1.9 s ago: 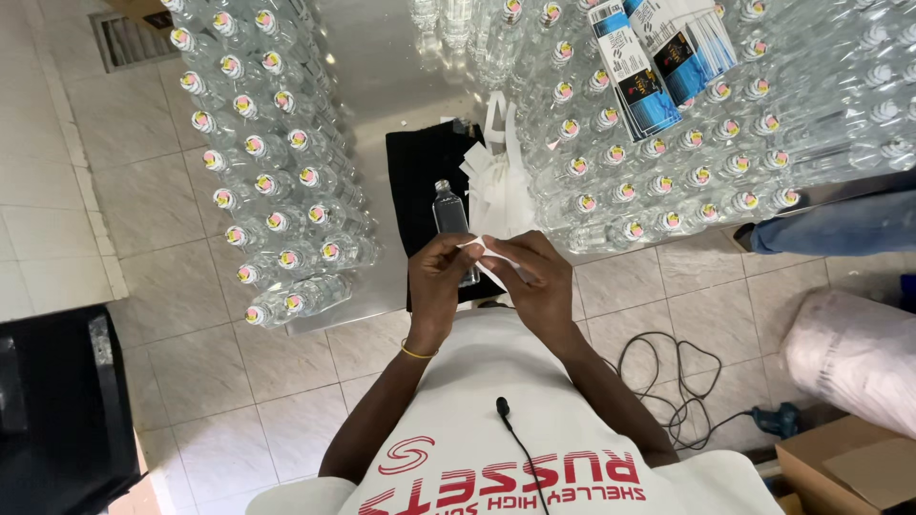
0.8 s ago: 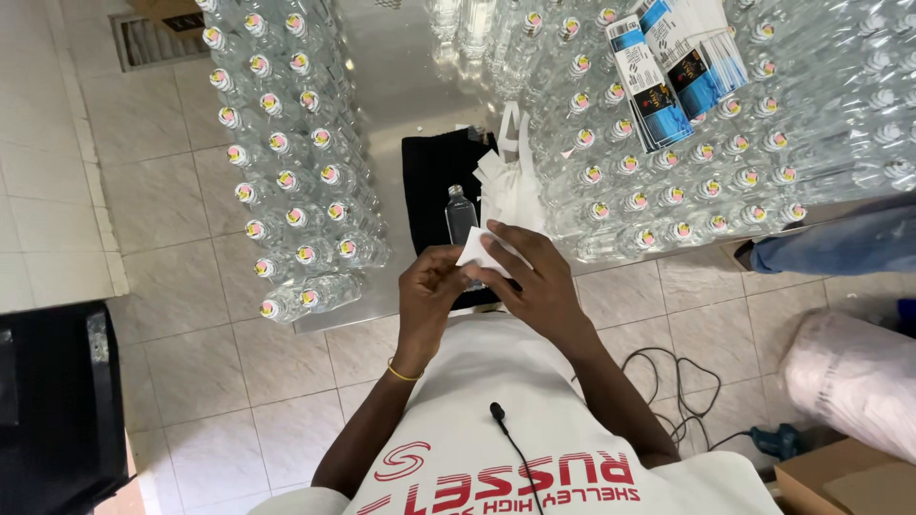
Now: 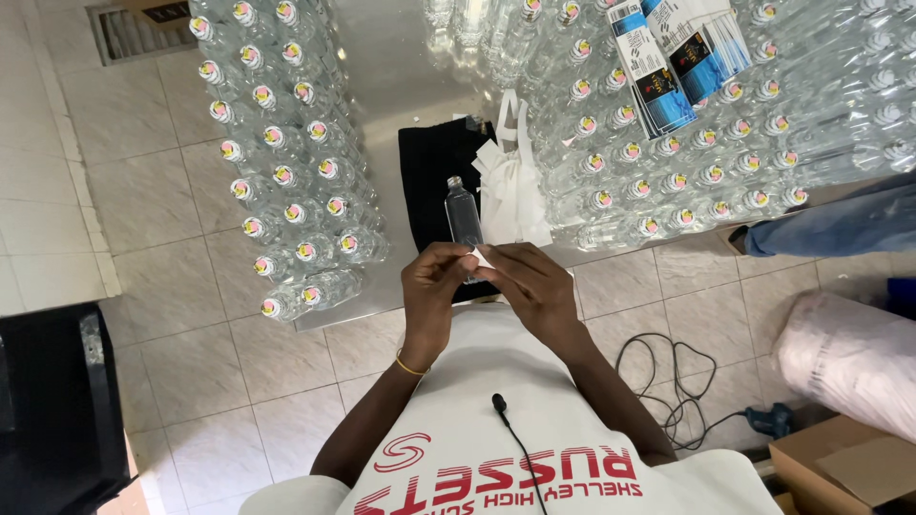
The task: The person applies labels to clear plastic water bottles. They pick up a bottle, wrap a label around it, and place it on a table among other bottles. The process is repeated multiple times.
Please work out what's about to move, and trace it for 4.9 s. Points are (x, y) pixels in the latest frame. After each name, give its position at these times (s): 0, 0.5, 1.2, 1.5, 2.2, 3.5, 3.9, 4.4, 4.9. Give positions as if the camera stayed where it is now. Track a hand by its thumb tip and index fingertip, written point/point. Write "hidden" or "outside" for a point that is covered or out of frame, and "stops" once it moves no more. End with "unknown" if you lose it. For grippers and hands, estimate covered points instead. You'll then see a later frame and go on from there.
blue, black and white bottle label: (485, 259) (493, 250) (518, 253) (524, 258) (522, 255) (516, 255) (524, 266) (516, 243) (524, 245)
left hand: (473, 257)/(472, 251) (481, 255)/(482, 246) (504, 249)/(506, 239) (506, 249)/(502, 232) (501, 249)/(502, 241) (503, 248)/(501, 241) (497, 240)/(496, 235) (493, 238)/(478, 236) (510, 240)/(507, 232)
right hand: (481, 272)/(478, 250) (491, 264)/(496, 237) (522, 253)/(521, 235) (530, 252)/(527, 233) (513, 261)/(517, 229) (528, 255)/(515, 228) (531, 244)/(527, 214) (512, 258)/(522, 221) (533, 240)/(534, 220)

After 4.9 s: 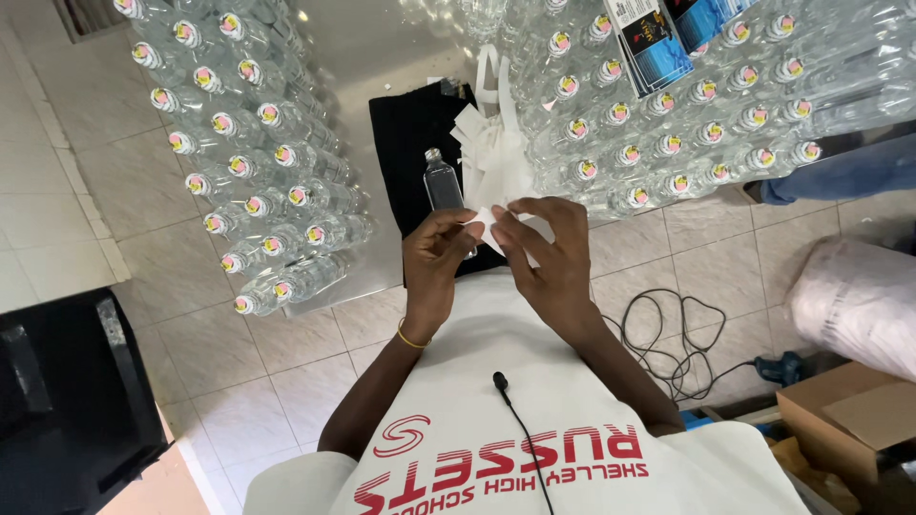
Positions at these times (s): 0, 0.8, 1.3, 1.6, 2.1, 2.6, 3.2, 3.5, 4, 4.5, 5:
blue, black and white bottle label: (491, 233) (484, 236) (473, 248) (481, 229) (468, 246) (485, 246) (634, 262) (541, 259) (464, 246) (456, 247) (460, 258)
white label backing strip: hidden hidden hidden hidden hidden (472, 232) (458, 153) (471, 157) hidden hidden hidden
left hand: (478, 226)/(475, 216) (436, 218)/(435, 209) (476, 235)/(455, 200) (476, 248)/(477, 216) (425, 219)/(448, 220) (454, 215)/(475, 220) (441, 102)/(452, 103) (460, 96)/(452, 81) (445, 233)/(460, 224) (447, 231)/(453, 222) (453, 247)/(456, 236)
right hand: (498, 228)/(495, 208) (526, 237)/(522, 230) (493, 235)/(494, 222) (493, 226)/(491, 222) (482, 235)/(476, 231) (490, 232)/(484, 227) (674, 283)/(666, 278) (591, 264)/(587, 250) (466, 300)/(454, 291) (464, 315)/(461, 309) (497, 250)/(493, 230)

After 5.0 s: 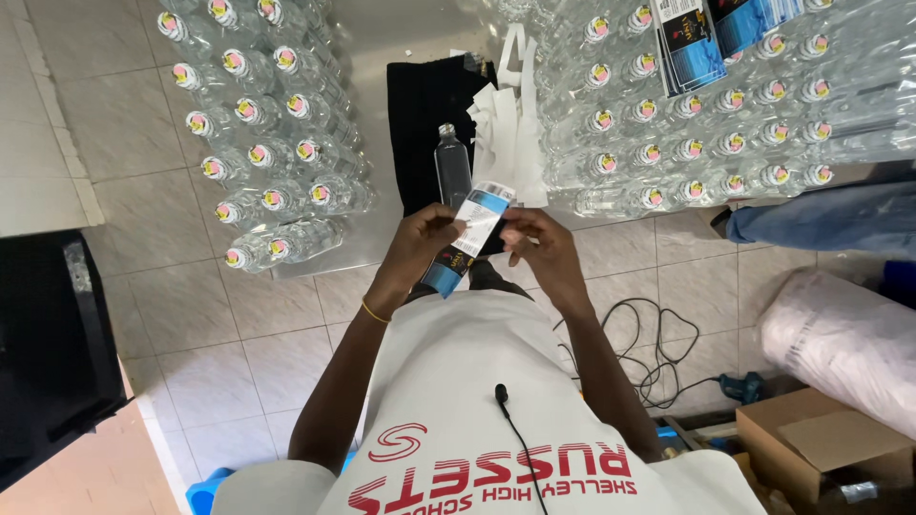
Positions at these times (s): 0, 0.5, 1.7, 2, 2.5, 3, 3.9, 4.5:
clear plastic water bottle: (454, 173) (454, 173) (454, 173) (454, 173) (454, 173) (444, 177) (460, 172) (505, 158)
blue, black and white bottle label: (468, 239) (455, 220) (460, 220) (460, 222) (460, 221) (454, 216) (490, 204) (460, 182)
left hand: (463, 227)/(467, 216) (449, 269)/(452, 259) (442, 223)/(442, 223) (440, 229)/(437, 224) (444, 225)/(441, 228) (441, 221)/(439, 226) (484, 172)/(453, 154) (471, 239)/(456, 201)
right hand: (507, 235)/(505, 215) (482, 214)/(485, 222) (481, 217)/(482, 222) (481, 218)/(482, 222) (476, 217)/(480, 220) (466, 215)/(487, 203) (481, 225)/(508, 183) (455, 207)/(466, 161)

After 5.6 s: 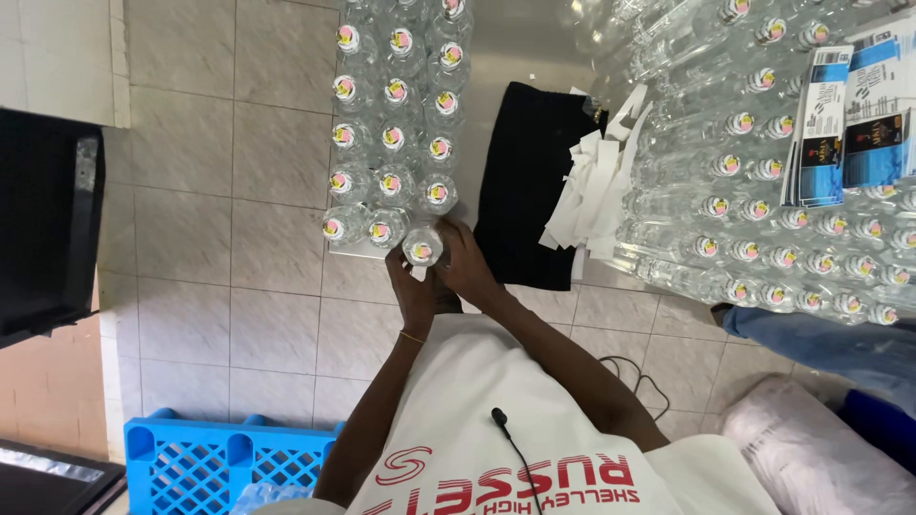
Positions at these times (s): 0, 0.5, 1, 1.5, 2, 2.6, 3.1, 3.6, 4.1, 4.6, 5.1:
clear plastic water bottle: hidden hidden outside outside (537, 232) (553, 228) stops
blue, black and white bottle label: hidden hidden (852, 129) (844, 129) (741, 196) (595, 235) (588, 260) (611, 269) (602, 282) (590, 282) (616, 214)
left hand: (433, 265)/(403, 243) (448, 258)/(426, 265) outside outside (552, 209)/(520, 178) (556, 190)/(553, 179) (560, 240)/(563, 228) (577, 235)/(577, 227) (606, 239)/(605, 232) (608, 241)/(602, 226) (559, 237)/(553, 225)
right hand: (423, 255)/(434, 223) (529, 240)/(544, 215) (813, 188)/(849, 168) (834, 176)/(845, 160) (748, 245)/(760, 221) (616, 271)/(623, 250) (569, 259)/(599, 232) (591, 259)/(619, 224) (612, 254)/(604, 241) (603, 250)/(602, 236) (685, 245)/(760, 235)

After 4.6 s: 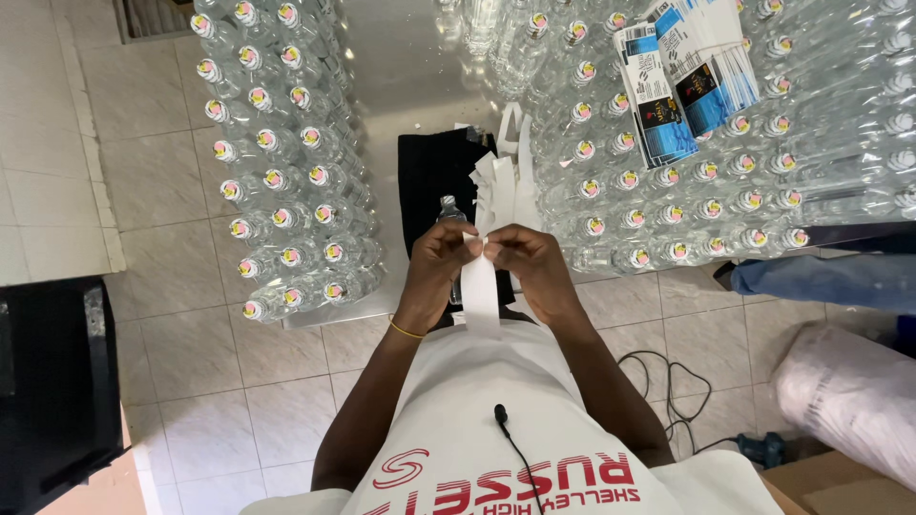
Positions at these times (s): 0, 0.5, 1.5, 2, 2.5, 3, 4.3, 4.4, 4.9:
blue, black and white bottle label: (479, 283) (480, 218) (479, 262) (472, 257) (461, 254) (477, 267) (476, 267) (477, 267) (462, 250)
left hand: (481, 243)/(476, 231) (441, 252)/(434, 243) (457, 256)/(455, 250) (455, 257)/(454, 252) (454, 254)/(453, 252) (459, 259)/(461, 246) (477, 251)/(475, 244) (479, 250)/(478, 243) (431, 226)/(429, 214)
right hand: (489, 251)/(484, 239) (532, 226)/(585, 198) (466, 271)/(467, 244) (462, 265)/(460, 239) (464, 271)/(460, 249) (474, 257)/(476, 232) (484, 248)/(482, 242) (486, 247)/(485, 243) (514, 236)/(514, 234)

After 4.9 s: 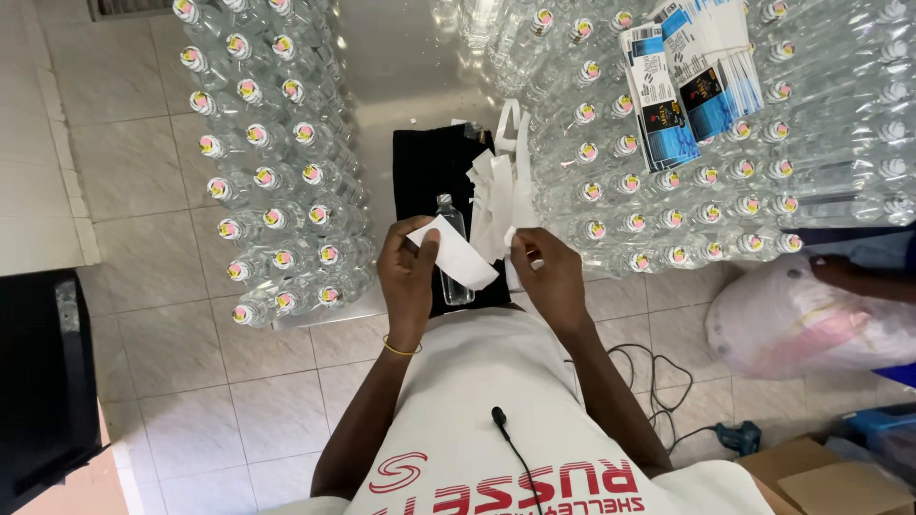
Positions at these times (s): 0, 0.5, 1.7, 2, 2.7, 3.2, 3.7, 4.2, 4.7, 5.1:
blue, black and white bottle label: (462, 255) (466, 260) (492, 234) (505, 237) (507, 242) (507, 247) (517, 273) (595, 299) (463, 222) (433, 228)
white label backing strip: hidden hidden hidden hidden hidden (498, 233) (493, 223) (498, 188) hidden hidden
left hand: (430, 231)/(429, 218) (466, 240)/(452, 222) (455, 229)/(462, 242) (500, 248)/(497, 233) (495, 253)/(496, 237) (490, 246)/(497, 238) (488, 231)/(496, 238) (505, 152)/(478, 138) (450, 249)/(453, 235) (440, 230)/(440, 225)
right hand: (514, 240)/(513, 238) (504, 249)/(499, 226) (527, 246)/(520, 245) (529, 250)/(522, 246) (521, 255)/(518, 244) (526, 259)/(525, 248) (535, 264)/(532, 253) (617, 320)/(612, 311) (491, 230)/(466, 214) (492, 263)/(493, 245)

